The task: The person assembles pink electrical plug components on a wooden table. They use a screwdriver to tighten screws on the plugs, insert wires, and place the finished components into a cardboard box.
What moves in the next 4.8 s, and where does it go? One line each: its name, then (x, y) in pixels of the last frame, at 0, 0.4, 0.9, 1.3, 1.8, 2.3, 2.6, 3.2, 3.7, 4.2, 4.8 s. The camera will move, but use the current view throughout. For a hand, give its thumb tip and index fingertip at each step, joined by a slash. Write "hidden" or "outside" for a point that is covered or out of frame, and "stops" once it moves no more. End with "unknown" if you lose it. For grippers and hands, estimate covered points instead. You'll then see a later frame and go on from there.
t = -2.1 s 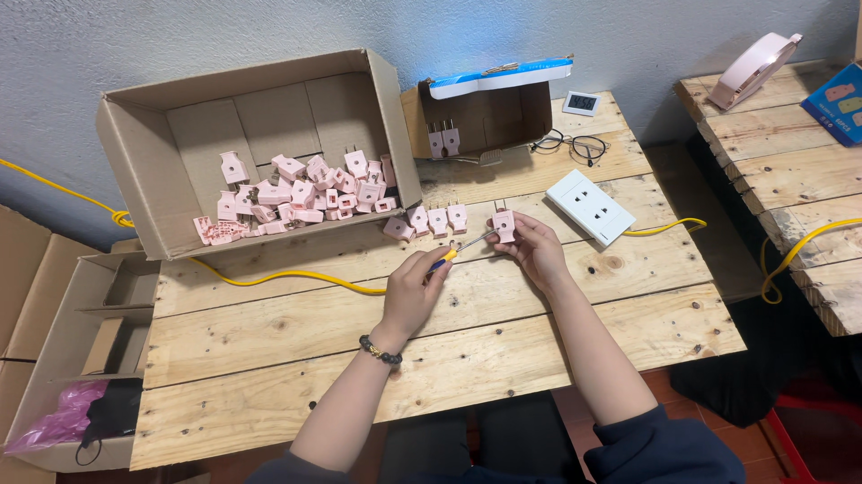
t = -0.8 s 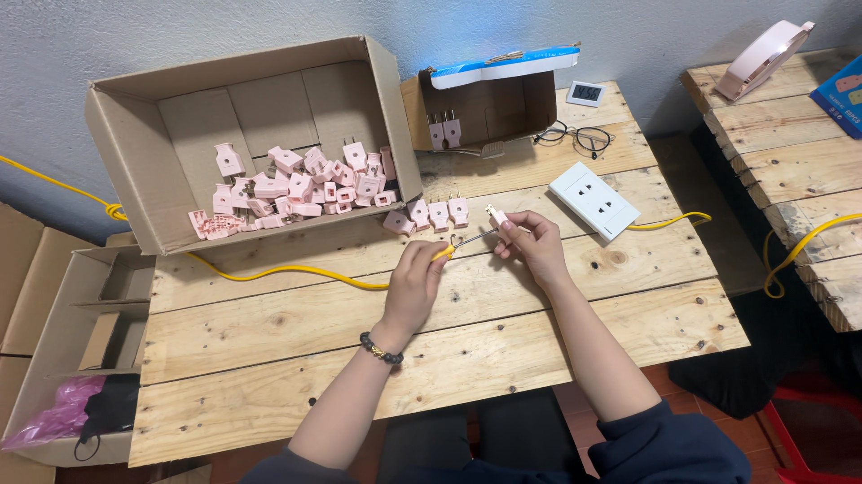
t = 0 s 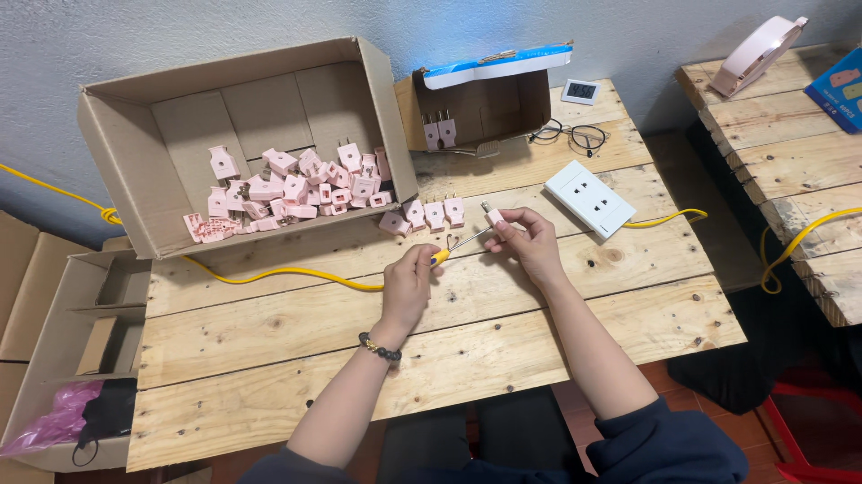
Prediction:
pink plug body: (496, 221) (498, 219) (499, 225) (498, 227) (495, 226) (498, 227) (499, 226) (499, 219) (499, 221) (479, 248) (479, 248)
pink plug cover: (498, 218) (500, 216) (505, 216) (529, 212) stops
right hand: (497, 220)/(496, 213) (493, 219)/(496, 210) (490, 218)/(500, 200) (520, 212)/(525, 194) (484, 225)/(485, 215) (518, 213)/(518, 210) (493, 227)/(496, 214) (500, 218)/(497, 213) (505, 217)/(501, 209) (495, 223)/(492, 218) (490, 229)/(489, 218)

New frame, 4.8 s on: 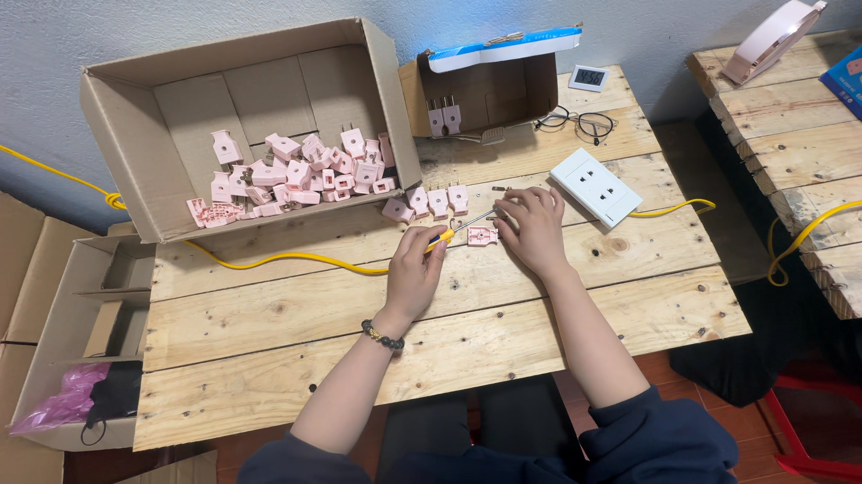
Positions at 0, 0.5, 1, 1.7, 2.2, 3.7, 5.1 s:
yellow-handled screwdriver: (450, 234) (449, 233) (450, 235) (446, 237) (447, 238) (445, 239) (408, 238)
right hand: (493, 217)/(492, 205) (502, 202)/(499, 200) (510, 198)/(504, 185) (504, 200)/(499, 194) (499, 210)/(497, 203) stops

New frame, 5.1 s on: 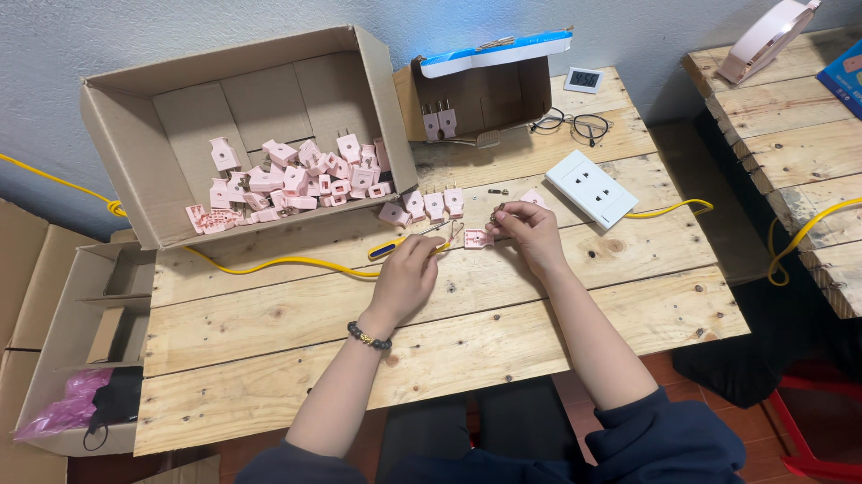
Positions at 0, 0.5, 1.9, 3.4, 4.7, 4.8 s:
yellow-handled screwdriver: (405, 239) (405, 239) (409, 238) (419, 251) stops
metal plug pin: (494, 216) (478, 228) stops
yellow electrical cable: (299, 259) (297, 255) (304, 256) (307, 254) (310, 249) (312, 246)
left hand: (434, 258)/(445, 242) (445, 266)/(462, 248) (398, 252)/(409, 229) (418, 248)/(422, 248) (419, 246)/(421, 236) (423, 251)/(425, 239)
right hand: (491, 209)/(490, 204) (477, 224)/(476, 220) (476, 225)/(473, 223) (476, 227)/(471, 224) (479, 222)/(479, 218) (479, 224)/(479, 220)

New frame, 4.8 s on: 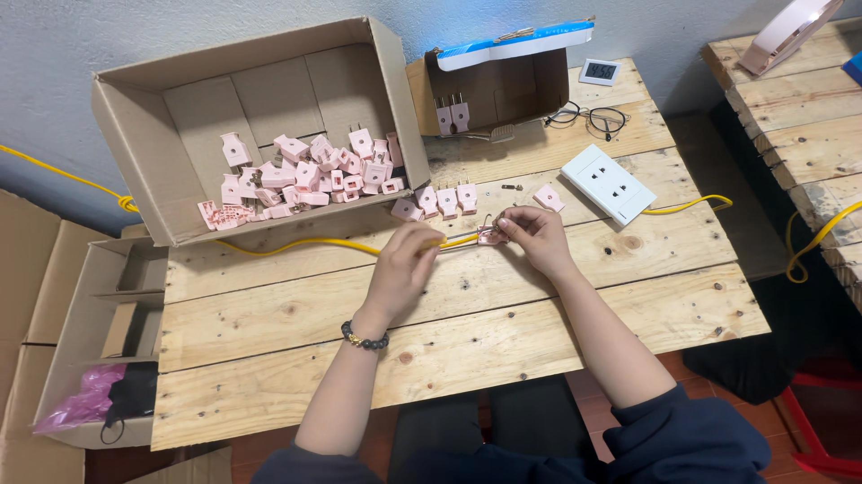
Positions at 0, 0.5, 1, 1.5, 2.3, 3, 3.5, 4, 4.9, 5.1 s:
yellow-handled screwdriver: (436, 243) (437, 247) (436, 248) (436, 252) (450, 278) (453, 254) (451, 243) stops
metal plug pin: (496, 226) (494, 225) (496, 225) (498, 219) (493, 248) stops
metal plug pin: (512, 187) (512, 187) (512, 187) (512, 187) (510, 190) (519, 198) (522, 197) (518, 202) (502, 220) (506, 217)
left hand: (437, 247)/(439, 235) (438, 246)/(433, 221) (437, 252)/(448, 238) (438, 255)/(440, 246) (452, 274)/(455, 268) (446, 259)/(448, 231) (450, 252)/(446, 239) (446, 247)/(445, 234) (437, 241)/(441, 238) (447, 249)/(447, 232)
right hand: (493, 219)/(492, 216) (493, 219)/(492, 217) (495, 216)/(494, 216) (510, 204)/(504, 203) (513, 203)/(509, 193) (520, 200)/(521, 189) (518, 199)/(513, 193) (513, 201)/(509, 195) (498, 223)/(495, 217) (501, 220)/(498, 214)

